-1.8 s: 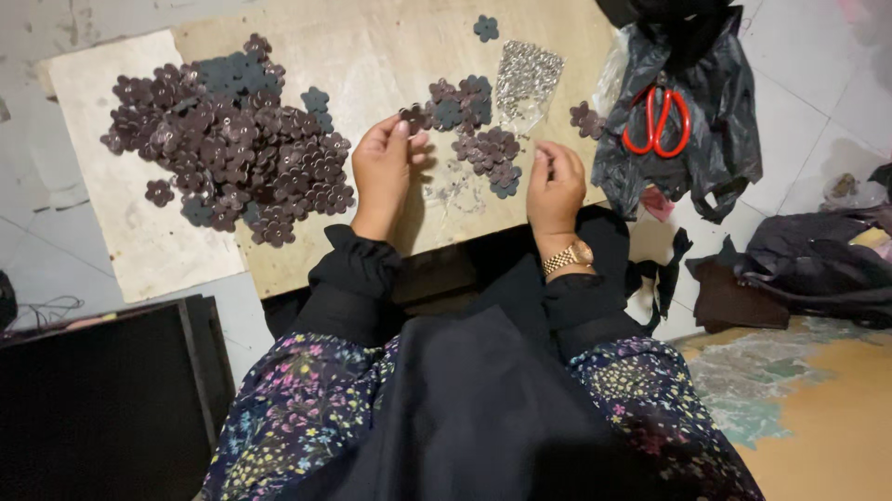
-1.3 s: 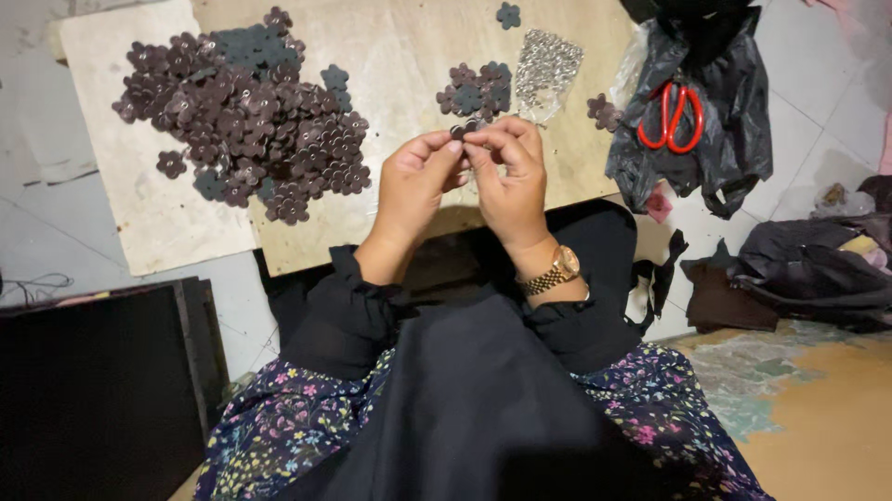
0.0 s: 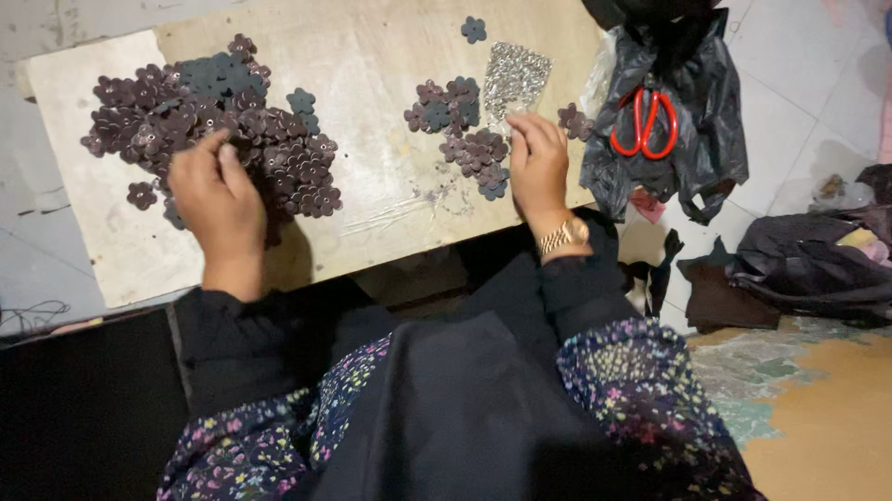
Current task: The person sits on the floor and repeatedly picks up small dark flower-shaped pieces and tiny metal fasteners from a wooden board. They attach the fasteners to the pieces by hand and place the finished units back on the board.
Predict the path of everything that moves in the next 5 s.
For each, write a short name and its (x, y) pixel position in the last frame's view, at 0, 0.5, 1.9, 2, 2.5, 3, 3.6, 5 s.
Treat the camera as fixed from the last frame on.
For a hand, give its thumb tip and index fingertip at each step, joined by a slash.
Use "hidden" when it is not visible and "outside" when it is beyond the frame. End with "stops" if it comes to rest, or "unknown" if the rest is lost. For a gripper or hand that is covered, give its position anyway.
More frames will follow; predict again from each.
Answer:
dark flower-shaped piece: hidden hidden (444, 156) (446, 156) (449, 164) (451, 159) (458, 165) (447, 179)
left hand: (224, 155)/(225, 142) (342, 156)/(333, 122) (434, 167)/(440, 158) (438, 170)/(443, 158) (443, 173)/(442, 158) (447, 174)/(448, 162) (451, 174)/(451, 162) (441, 191)/(437, 180)
right hand: (517, 134)/(511, 121) (506, 122)/(508, 113) (450, 169)/(454, 162) (454, 165)/(456, 158) (464, 163)/(462, 162) (466, 169)/(463, 161) (473, 169)/(472, 161) (457, 189)/(472, 168)

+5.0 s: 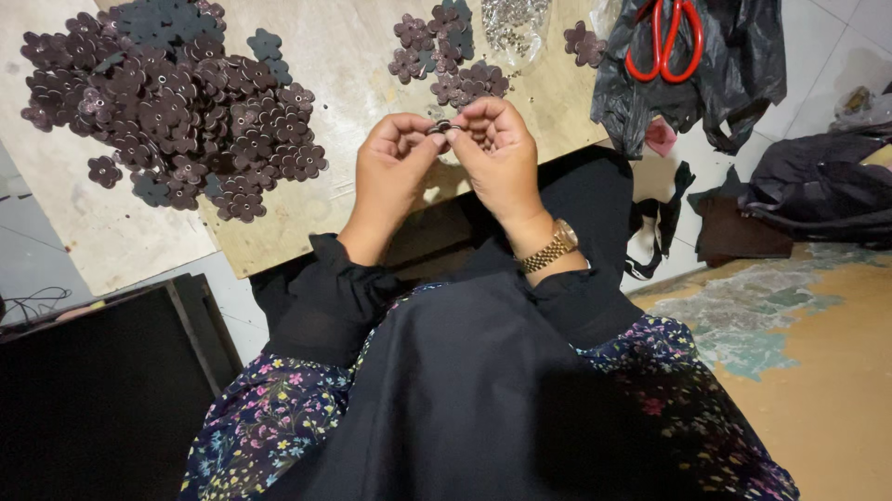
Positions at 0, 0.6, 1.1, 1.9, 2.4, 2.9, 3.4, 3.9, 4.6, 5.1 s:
dark flower-shaped piece: (442, 125) (244, 118) hidden hidden hidden hidden hidden hidden hidden hidden
dark flower-shaped piece: hidden hidden hidden (466, 96) (395, 116) (394, 118) (416, 130) (427, 134) (400, 142) (299, 116)
left hand: (436, 139)/(430, 127) (244, 133)/(234, 120) (173, 129)/(144, 103) (465, 110)/(458, 87) (391, 129)/(383, 122) (388, 129)/(390, 122) (410, 139)/(418, 137) (421, 147)/(430, 141) (400, 147)/(403, 140) (298, 134)/(299, 119)
right hand: (454, 135)/(468, 110) (522, 98)/(523, 86) (517, 53)/(521, 39) (531, 50)/(532, 40) (523, 79)/(527, 73) (419, 145)/(413, 132) (427, 144)/(427, 133) (434, 145)/(442, 133) (520, 74)/(521, 55) (515, 42)/(520, 32)

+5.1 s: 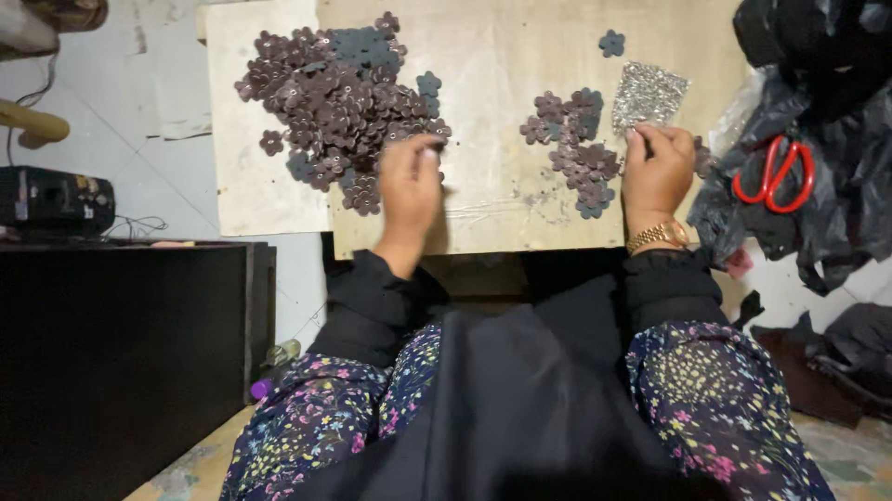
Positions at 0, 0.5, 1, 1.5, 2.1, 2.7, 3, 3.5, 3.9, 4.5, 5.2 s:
dark flower-shaped piece: (435, 145) (337, 117) hidden hidden hidden hidden hidden hidden hidden hidden hidden
dark flower-shaped piece: hidden hidden hidden (578, 155) (575, 157) (566, 173) (555, 175) (523, 192) (513, 200) hidden hidden
left hand: (429, 158)/(434, 147) (360, 115)/(321, 81) (470, 24)/outside (579, 164)/(581, 151) (579, 160)/(572, 150) (554, 183)/(558, 175) (543, 185)/(547, 175) (512, 200)/(509, 191) (506, 201)/(508, 190) (365, 108)/(362, 90) (537, 145)/(527, 121)
right hand: (631, 137)/(639, 130) (644, 146)/(652, 133) (633, 141)/(640, 133) (619, 140)/(623, 126) (629, 145)/(634, 141) (574, 187)/(578, 181) (563, 188)/(568, 179) (534, 223)/(529, 202) (564, 213)/(562, 194) (640, 180)/(644, 180) (649, 168)/(655, 165)

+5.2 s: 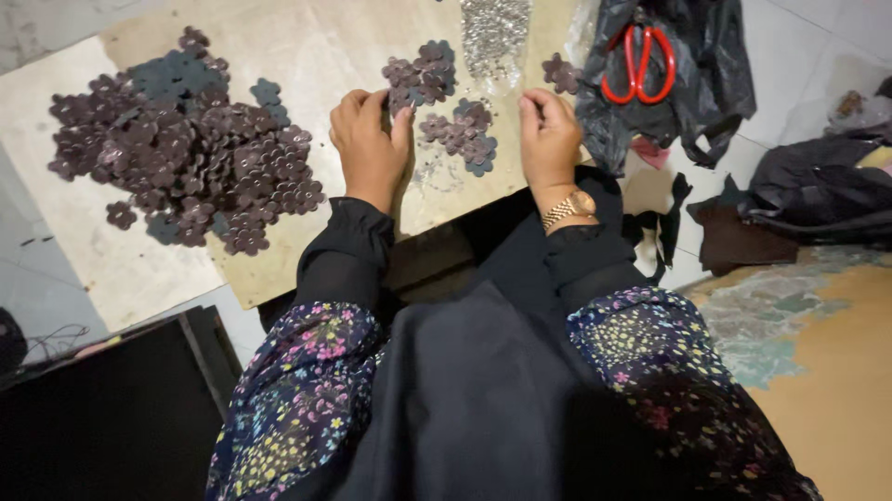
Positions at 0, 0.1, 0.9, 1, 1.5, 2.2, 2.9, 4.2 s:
dark flower-shaped piece: (399, 100) (397, 101) (415, 142) (416, 147) (417, 165) (352, 177) (170, 217) hidden
left hand: (407, 116)/(386, 95) (406, 114)/(384, 95) (410, 158)/(420, 150) (413, 161)/(420, 152) (414, 177)/(424, 184) (347, 187)/(347, 176) (194, 205)/(143, 193) (411, 118)/(403, 98)
right hand: (525, 100)/(529, 95) (525, 103)/(526, 96) (426, 158)/(425, 149) (424, 163)/(424, 153) (429, 179)/(424, 174) (473, 124)/(471, 118) (498, 84)/(495, 74) (484, 112)/(483, 105)

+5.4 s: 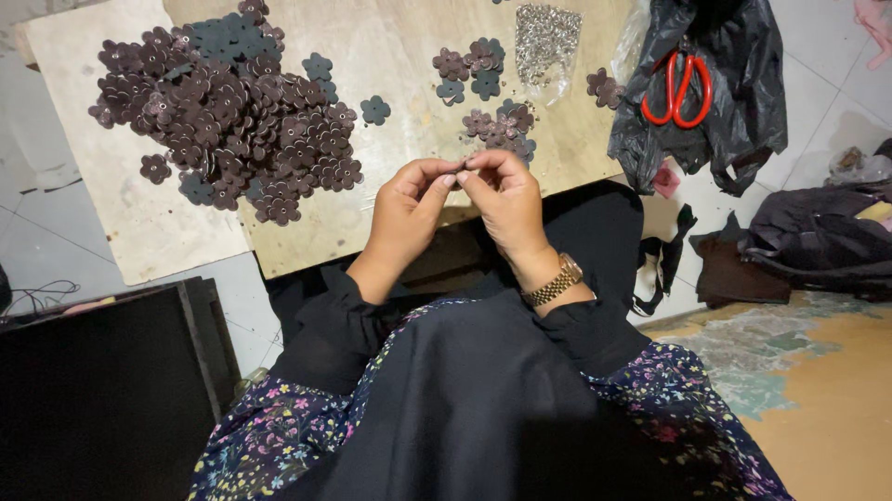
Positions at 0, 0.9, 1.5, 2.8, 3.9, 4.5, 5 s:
dark flower-shaped piece: (464, 166) (188, 112) hidden hidden hidden hidden hidden
dark flower-shaped piece: (450, 90) (450, 90) (454, 93) (450, 96) (443, 101) (472, 139) (470, 147)
left hand: (448, 180)/(453, 168) (193, 124)/(193, 102) (449, 113)/(450, 90) (450, 109)/(443, 100) (433, 104)/(432, 103) (462, 150)/(460, 132) (464, 164)/(461, 146)
right hand: (462, 174)/(471, 163) (559, 117)/(560, 107) (538, 85)/(544, 80) (546, 98)/(554, 96) (546, 120)/(550, 116) (484, 153)/(483, 142) (478, 161)/(479, 152)

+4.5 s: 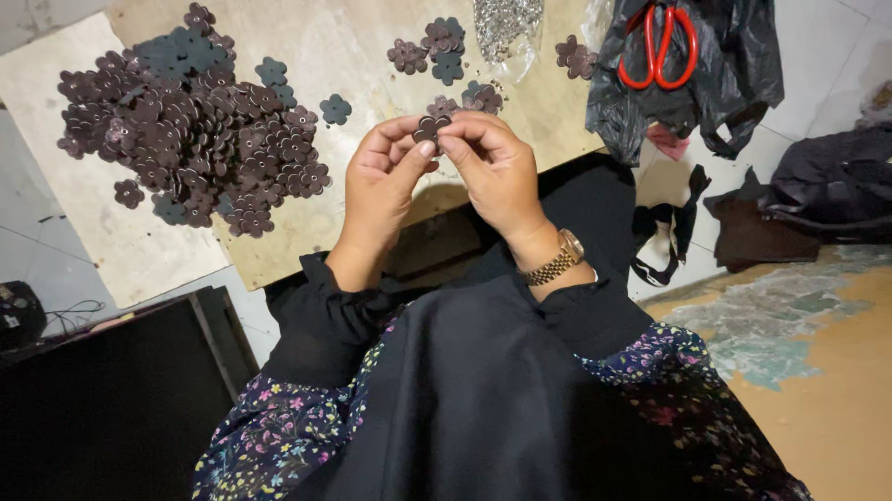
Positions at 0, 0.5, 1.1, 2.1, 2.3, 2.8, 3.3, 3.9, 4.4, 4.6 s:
dark flower-shaped piece: (334, 109) (334, 109) (334, 109) (354, 108) (358, 113) (363, 124) (236, 152) hidden hidden hidden
dark flower-shaped piece: (432, 131) (434, 139) (345, 147) hidden hidden hidden hidden hidden hidden hidden
dark flower-shaped piece: hidden hidden hidden (403, 55) (403, 55) (403, 55) (403, 55) (400, 55) (395, 89) (407, 131)
left hand: (423, 144)/(421, 124) (429, 157)/(425, 138) (337, 160)/(338, 149) (360, 120)/(348, 97) (362, 118)/(352, 104) (356, 130)/(363, 113) (250, 158)/(227, 144) (410, 68)/(384, 43) (389, 101)/(385, 88) (403, 137)/(408, 135)
right hand: (447, 143)/(445, 132) (443, 153)/(442, 142) (457, 167)/(452, 153) (510, 59)/(514, 38) (508, 55)/(512, 47) (528, 53)/(525, 41) (531, 56)/(528, 39) (523, 63)/(520, 54) (521, 61)/(527, 55) (502, 102)/(502, 102)

